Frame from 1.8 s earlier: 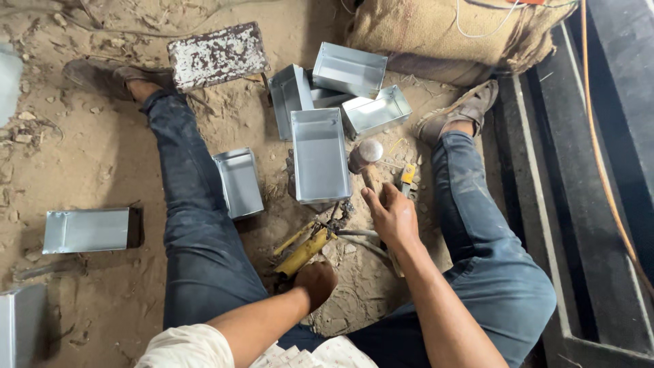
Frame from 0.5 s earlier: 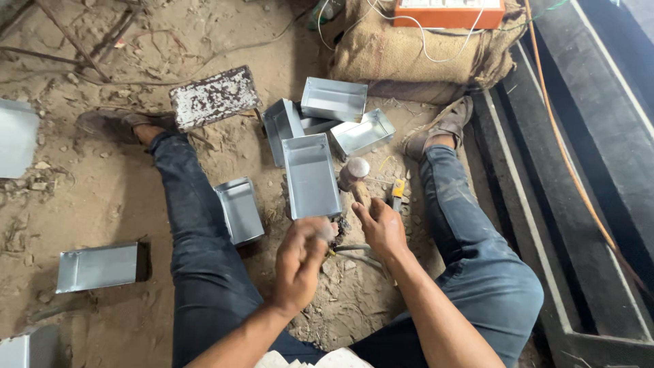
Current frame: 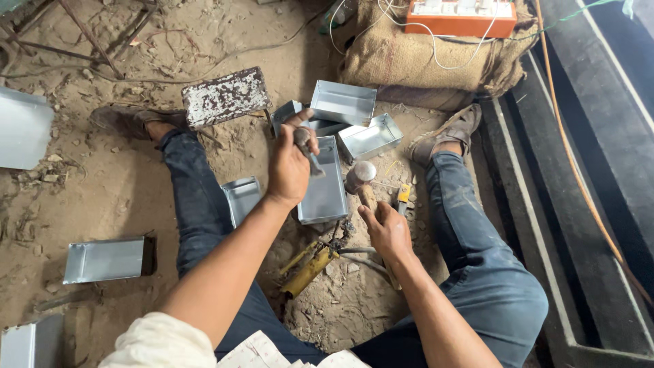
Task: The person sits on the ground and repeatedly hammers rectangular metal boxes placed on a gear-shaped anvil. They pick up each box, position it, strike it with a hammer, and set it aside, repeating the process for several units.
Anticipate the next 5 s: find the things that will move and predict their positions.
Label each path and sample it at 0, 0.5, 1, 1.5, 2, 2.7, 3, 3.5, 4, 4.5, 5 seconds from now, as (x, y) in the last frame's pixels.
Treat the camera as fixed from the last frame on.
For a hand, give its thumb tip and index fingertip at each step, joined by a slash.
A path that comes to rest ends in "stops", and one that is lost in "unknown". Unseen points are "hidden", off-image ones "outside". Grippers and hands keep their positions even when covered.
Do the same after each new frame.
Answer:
wooden-handled sledge hammer: (369, 200) (370, 201) (371, 201) (379, 200) (393, 198) (376, 183) (368, 175) (405, 213) (385, 217) (363, 220) (363, 221)
steel chisel: (309, 151) (316, 158) (312, 159) (317, 161) (319, 163) (330, 162) (319, 163) (254, 183) (273, 198) hidden hidden
rectangular sheet-metal box: (322, 182) (322, 182) (322, 182) (322, 182) (322, 182) (322, 182) (322, 182) (322, 182) (308, 188) (287, 188) (289, 196)
left hand: (282, 126)/(311, 114) (317, 148)/(326, 133) (317, 166)/(308, 154) (322, 168)/(313, 162) (326, 170)/(311, 164) (334, 172)/(323, 159) (332, 169)/(327, 159) (270, 164)/(267, 169) (289, 209)/(282, 210) (289, 209)/(303, 218) (295, 219)/(308, 229)
right hand: (361, 208)/(376, 220) (361, 208)/(377, 224) (363, 208)/(373, 222) (372, 207)/(374, 217) (383, 210)/(384, 222) (424, 158)/(435, 160) (378, 192)/(382, 196) (391, 223)/(392, 237) (372, 228)/(377, 243) (353, 239)/(361, 254) (350, 241)/(360, 254)

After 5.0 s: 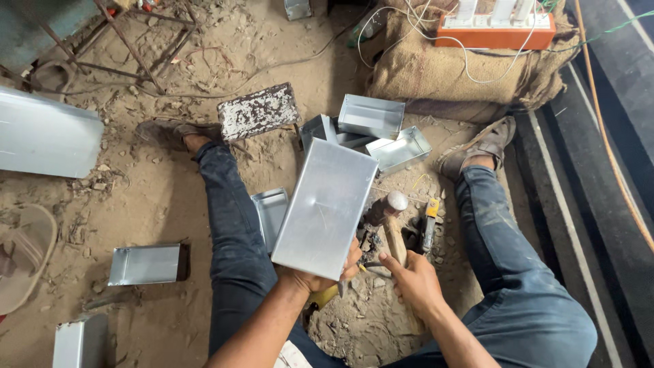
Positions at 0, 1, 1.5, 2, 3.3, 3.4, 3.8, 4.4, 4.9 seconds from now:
wooden-handled sledge hammer: (394, 235) (403, 234) (430, 230) (423, 229) (423, 233) (422, 232) (417, 229) (419, 229) (436, 224)
steel chisel: hidden (319, 208) (310, 177) (344, 169) (351, 172) (352, 170) (350, 169) (349, 168) (356, 166)
rectangular sheet-metal box: (325, 210) (347, 193) stops
left hand: (330, 232)/(342, 242) (326, 213)/(316, 208) (315, 180)/(313, 161) (353, 174)/(348, 166) (359, 180)/(348, 171) (360, 180)/(347, 173) (362, 179)/(344, 170) (360, 180)/(344, 170) (364, 177)/(349, 168)
right hand: (382, 254)/(391, 269) (394, 253)/(397, 261) (415, 246)/(420, 256) (410, 247)/(415, 256) (410, 248)/(415, 259) (409, 249)/(414, 260) (407, 249)/(411, 259) (407, 248)/(411, 259) (428, 243)/(428, 256)

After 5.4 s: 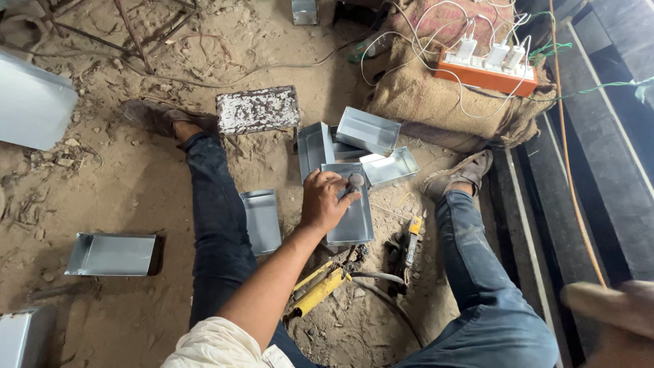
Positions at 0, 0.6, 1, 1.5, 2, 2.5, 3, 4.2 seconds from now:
wooden-handled sledge hammer: (618, 305) (555, 303) (413, 248) (418, 246) (424, 246) (424, 244) (423, 245) hidden
right hand: (524, 223)/(511, 217) (431, 243)/(424, 247) (403, 256)/(401, 266) (404, 260)/(405, 274) (408, 259)/(407, 270) (409, 258)/(408, 271) (407, 256)/(407, 271) (416, 159)/(422, 160)

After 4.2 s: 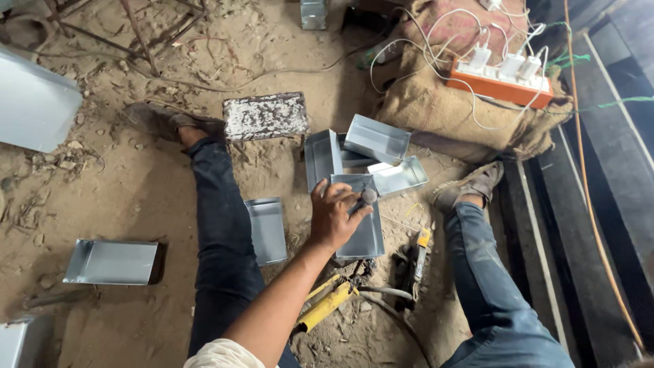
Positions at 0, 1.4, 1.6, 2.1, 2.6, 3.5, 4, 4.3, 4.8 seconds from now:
wooden-handled sledge hammer: hidden (612, 289) (648, 275) (410, 212) (512, 171) (396, 214) (424, 253) (412, 245) (433, 201)
steel chisel: (364, 200) (360, 199) (360, 200) (357, 200) (360, 201) (351, 204) stops
left hand: (373, 208)/(362, 195) (369, 210)/(354, 197) (370, 214)/(355, 200) (369, 213)/(350, 201) (366, 209)/(352, 195) (361, 211)/(348, 200) (351, 202)/(347, 197) (355, 210)/(343, 198) (357, 210)/(347, 198)
right hand: (435, 178)/(441, 179) (506, 261)/(499, 263) (471, 192)/(479, 199) (412, 251)/(422, 261) (476, 210)/(482, 229) (401, 240)/(416, 226) (421, 272)/(413, 276) (411, 271)/(411, 265) (426, 245)/(447, 208)

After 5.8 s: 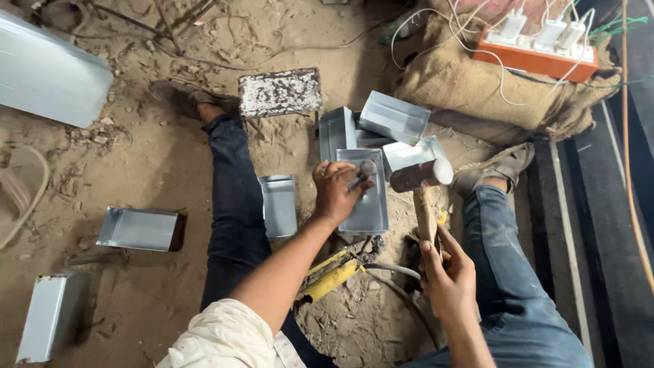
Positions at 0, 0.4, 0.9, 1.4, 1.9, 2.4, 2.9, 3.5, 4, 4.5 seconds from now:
wooden-handled sledge hammer: (425, 210) (430, 216) (423, 213) (413, 222) (408, 228) (410, 236) (400, 220) (419, 213) (419, 210) (426, 205)
steel chisel: (363, 175) (354, 166) (318, 163) (299, 234) (306, 241) stops
rectangular sheet-metal box: (362, 191) (362, 191) (362, 191) (362, 191) (381, 197) (452, 184) (433, 238) (374, 168) (366, 170) (362, 167)
left hand: (375, 186)/(363, 173) (363, 167)/(357, 160) (316, 159)/(318, 156) (304, 233)/(289, 221) (351, 205)/(349, 205) (403, 251)/(393, 236) (413, 231)/(405, 225) (376, 195)/(371, 192) (378, 200)/(373, 196) (382, 199)/(373, 198)
right hand: (426, 244)/(434, 223) (428, 241)/(435, 224) (424, 239)/(432, 226) (411, 243)/(420, 233) (416, 236)/(415, 238) (410, 235)/(412, 236) (400, 237)/(414, 232) (415, 240)/(430, 225) (435, 260)/(452, 216) (438, 263)/(451, 224)

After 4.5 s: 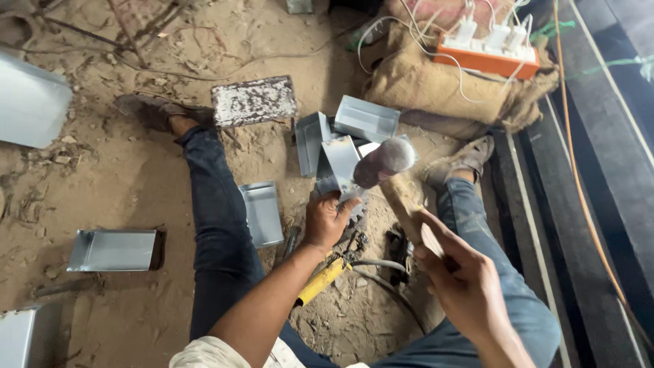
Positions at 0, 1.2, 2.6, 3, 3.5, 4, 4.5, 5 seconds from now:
wooden-handled sledge hammer: (403, 199) (446, 251) (412, 249) (438, 223) (399, 200) (394, 189) (375, 223) (374, 223)
rectangular sheet-metal box: (340, 170) (347, 175) (342, 189) (340, 190) (338, 189) (336, 185) (343, 196) (324, 199)
left hand: (361, 199)/(353, 199) (364, 186)/(347, 199) (347, 154)/(338, 158) (346, 155)/(339, 157) (346, 155)/(340, 154) (341, 159)/(335, 161) (359, 192)/(327, 176) (302, 179)/(296, 184)
right hand: (419, 251)/(427, 215) (422, 259)/(425, 261) (403, 254)/(399, 266) (432, 235)/(420, 236) (391, 210)/(410, 223) (391, 213)/(401, 220) (371, 235)/(380, 242) (370, 237)/(372, 244)

